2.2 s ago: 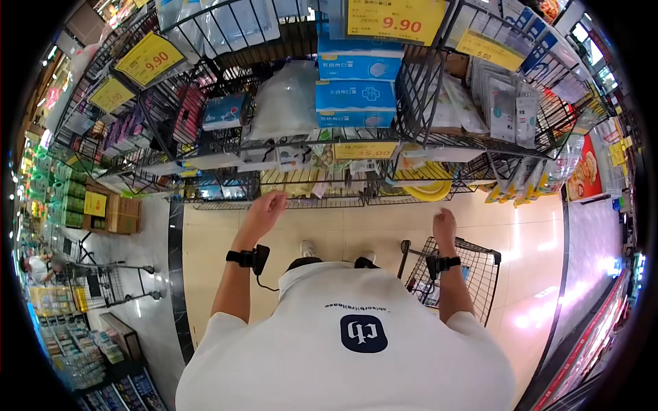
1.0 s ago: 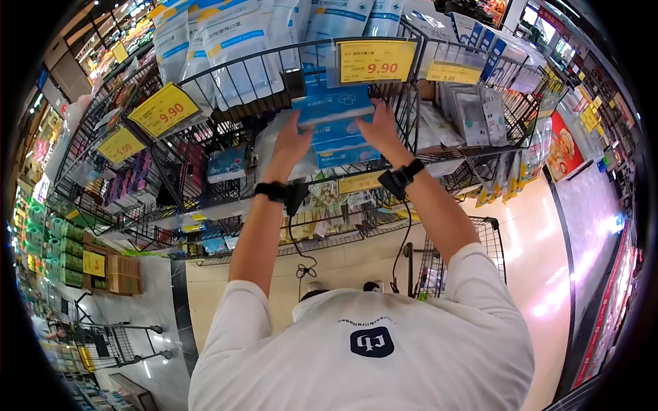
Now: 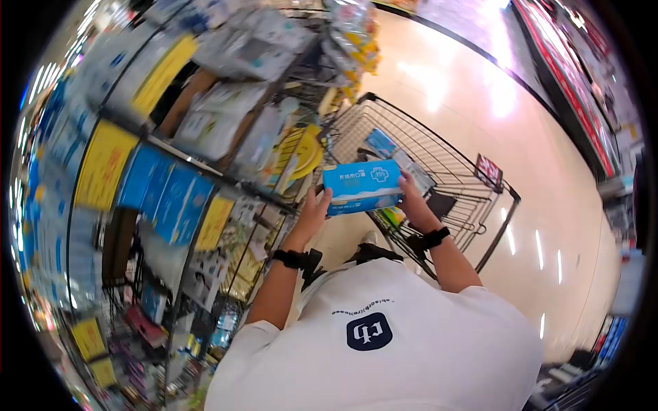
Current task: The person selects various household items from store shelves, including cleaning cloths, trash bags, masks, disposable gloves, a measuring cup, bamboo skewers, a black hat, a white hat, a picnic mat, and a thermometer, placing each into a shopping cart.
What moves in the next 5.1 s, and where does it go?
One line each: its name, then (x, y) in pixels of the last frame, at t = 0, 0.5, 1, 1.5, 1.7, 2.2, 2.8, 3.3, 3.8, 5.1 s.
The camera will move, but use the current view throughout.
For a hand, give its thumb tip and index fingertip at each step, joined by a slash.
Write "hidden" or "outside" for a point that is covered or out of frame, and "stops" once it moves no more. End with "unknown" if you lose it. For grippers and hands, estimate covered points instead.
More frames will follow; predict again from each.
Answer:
blue box of face masks: (362, 186) (396, 174) (363, 151) (413, 129) stops
white and green pack of disposable gloves: (228, 101) (228, 101) (228, 101) (228, 101) (228, 101) (228, 101) (228, 101) (228, 101) (228, 101) (211, 109)
black wire shopping cart: (419, 185) (419, 185) (419, 185) (419, 185) (405, 174) (410, 172) (420, 156) (424, 136) (452, 158) (452, 158)
left hand: (334, 196)/(321, 187) (384, 155)/(378, 153) (363, 133)/(348, 131) (353, 141)/(351, 140) (354, 140)/(354, 138) (283, 250)/(281, 252) (295, 207)/(291, 216) (297, 237)/(281, 231) (275, 155)/(272, 154) (213, 128)/(204, 134)
right hand: (400, 180)/(394, 171) (418, 182)/(423, 177) (375, 151)/(383, 155) (370, 174)/(375, 173) (366, 202)/(369, 191) (372, 203)/(371, 199) (383, 163)/(388, 158) (399, 144)/(403, 146) (342, 90)/(340, 92) (225, 110)/(224, 109)

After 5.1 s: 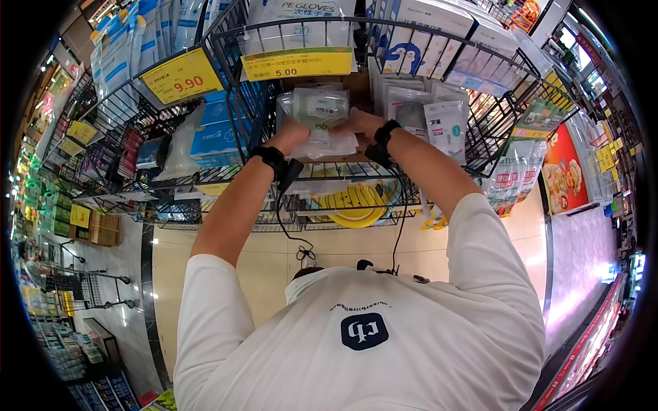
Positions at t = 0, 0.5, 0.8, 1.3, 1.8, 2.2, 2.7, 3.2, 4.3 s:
white and green pack of disposable gloves: (324, 116) (346, 120) (416, 170) (434, 284) (440, 339) (432, 343) (431, 344) (442, 344) (442, 344)
black wire shopping cart: (427, 353) (427, 353) (427, 353) (427, 353) (427, 353) (427, 353) (427, 353) (450, 353) (451, 351)
left hand: (308, 131)/(299, 124) (335, 135)/(327, 110) (406, 190)/(394, 157) (424, 277)/(436, 266) (437, 334)/(443, 327) (430, 335)/(430, 331) (433, 337)/(438, 331) (438, 292)/(436, 288) (347, 228)/(344, 224)
right hand: (331, 132)/(336, 127) (364, 122)/(355, 117) (435, 182)/(436, 170) (433, 298)/(438, 299) (442, 350)/(439, 354) (434, 350)/(432, 356) (423, 349)/(427, 355) (412, 332)/(422, 325) (455, 251)/(458, 248)

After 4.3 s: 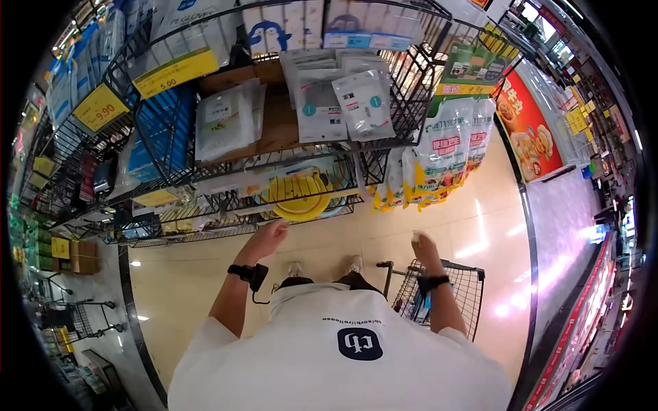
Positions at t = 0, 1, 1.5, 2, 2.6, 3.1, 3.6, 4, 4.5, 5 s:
white mask packet with teal dot: (364, 105) (371, 99) (431, 242) (440, 342) (405, 339) (419, 349) hidden hidden hidden hidden
black wire shopping cart: (447, 298) (447, 298) (447, 298) (447, 298) (447, 298) (450, 360) (448, 339) (439, 311) stops
left hand: (286, 232)/(284, 227) (353, 94)/(348, 90) (416, 233)/(420, 224) (431, 329)/(435, 324) (405, 331)/(402, 327) (434, 315)/(432, 312) (282, 271)/(279, 273) (268, 280)/(263, 283) (297, 154)/(303, 151) (308, 107)/(307, 112)
right hand: (414, 244)/(417, 241) (386, 100)/(387, 94) (437, 251)/(435, 245) (434, 347)/(432, 345) (385, 342)/(384, 342) (409, 348)/(408, 345) (405, 331)/(411, 325) (392, 259)/(397, 254) (337, 112)/(335, 104) (326, 105)/(330, 106)

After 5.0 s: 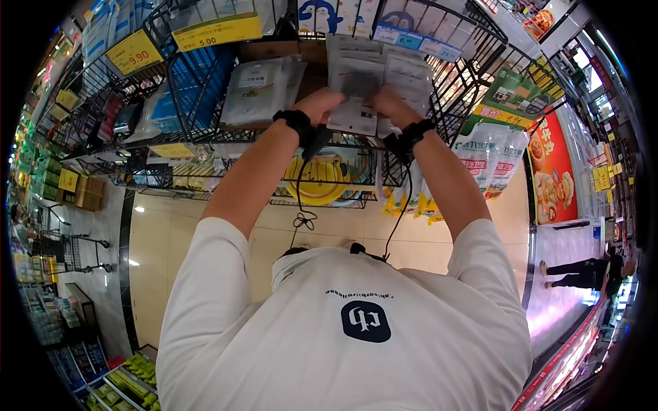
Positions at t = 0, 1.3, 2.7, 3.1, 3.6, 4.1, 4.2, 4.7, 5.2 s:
grey mask packet with teal dot: (356, 99) (371, 280) (379, 348) stops
black wire shopping cart: (423, 334) (423, 334) (423, 334) (430, 377) (436, 362) (461, 349) (476, 346) (499, 322) (542, 308)
left hand: (346, 98)/(344, 103) (367, 267)/(369, 264) (400, 342)/(400, 336) (374, 306)/(372, 300) (296, 273)/(287, 271) (343, 248)/(338, 246) (306, 267)/(301, 268) (348, 298)/(341, 299) (392, 223)/(387, 215)
right hand: (364, 100)/(368, 102) (389, 281)/(392, 266) (384, 362)/(377, 363) (374, 359)/(374, 356) (376, 357)/(377, 359) (438, 316)/(441, 314) (446, 317)/(448, 313) (459, 298)/(463, 298) (479, 258)/(480, 254)

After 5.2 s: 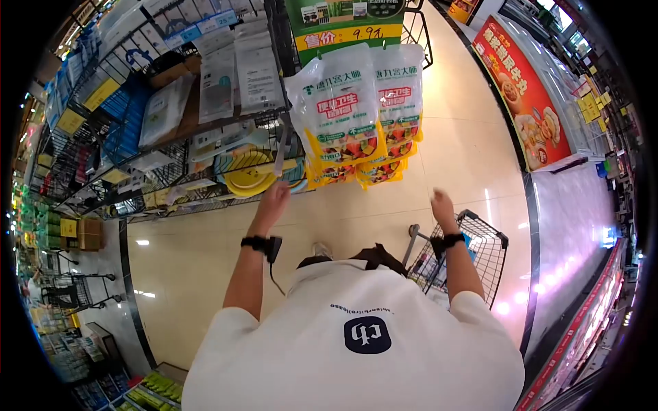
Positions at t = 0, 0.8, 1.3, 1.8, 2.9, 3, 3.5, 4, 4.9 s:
white and yellow bag of food covers: (338, 109) (340, 108) (371, 90) (389, 99) (407, 154) (407, 143) (232, 20) stops
black wire shopping cart: (463, 262) (463, 262) (463, 262) (463, 262) (463, 262) (463, 262) (386, 131) (377, 123) (387, 147)
left hand: (289, 195)/(286, 189) (340, 144)/(324, 135) (358, 137)/(342, 119) (365, 135)/(369, 126) (382, 176)/(393, 178) (384, 164)/(389, 167) (347, 102)/(351, 102) (331, 111)/(337, 107) (209, 192)/(208, 197)
right hand: (435, 206)/(436, 200) (365, 130)/(378, 117) (400, 127)/(406, 115) (402, 162)/(409, 166) (378, 203)/(382, 216) (375, 186)/(382, 199) (318, 145)/(333, 138) (319, 174)/(338, 157) (353, 193)/(357, 185)

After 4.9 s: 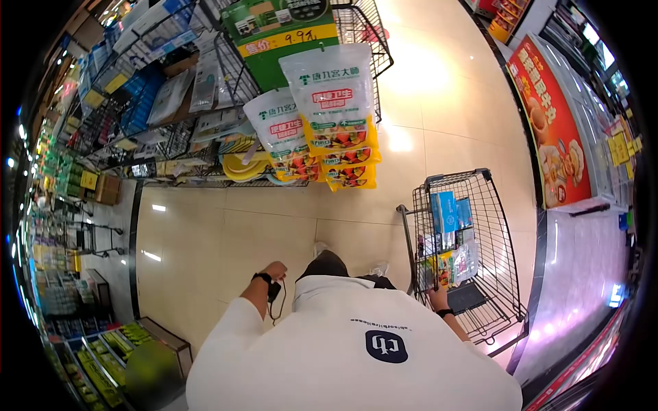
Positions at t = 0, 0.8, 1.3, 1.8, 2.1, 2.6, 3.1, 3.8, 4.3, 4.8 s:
white and yellow bag of food covers: (332, 99) (345, 100) (338, 83) (372, 134) (392, 144) (392, 159) stops
black wire shopping cart: (465, 257) (472, 222) (472, 222) (472, 222) (472, 222) (472, 222) (392, 197) (404, 179) (415, 142) (400, 90)
left hand: (285, 271)/(282, 274) (322, 136)/(312, 131) (330, 122)/(315, 105) (330, 112)/(333, 111) (350, 112)/(357, 112) (369, 136)/(374, 134) (305, 121)/(310, 116) (308, 111)/(307, 115) (333, 86)/(329, 92) (325, 50)/(327, 50)
right hand: (430, 288)/(432, 280) (375, 129)/(385, 115) (376, 108)/(383, 101) (383, 131)/(382, 130) (387, 148)/(387, 155) (389, 165)/(388, 173) (300, 187)/(321, 183) (318, 190)/(321, 191) (362, 153)/(365, 156) (372, 95)/(374, 98)

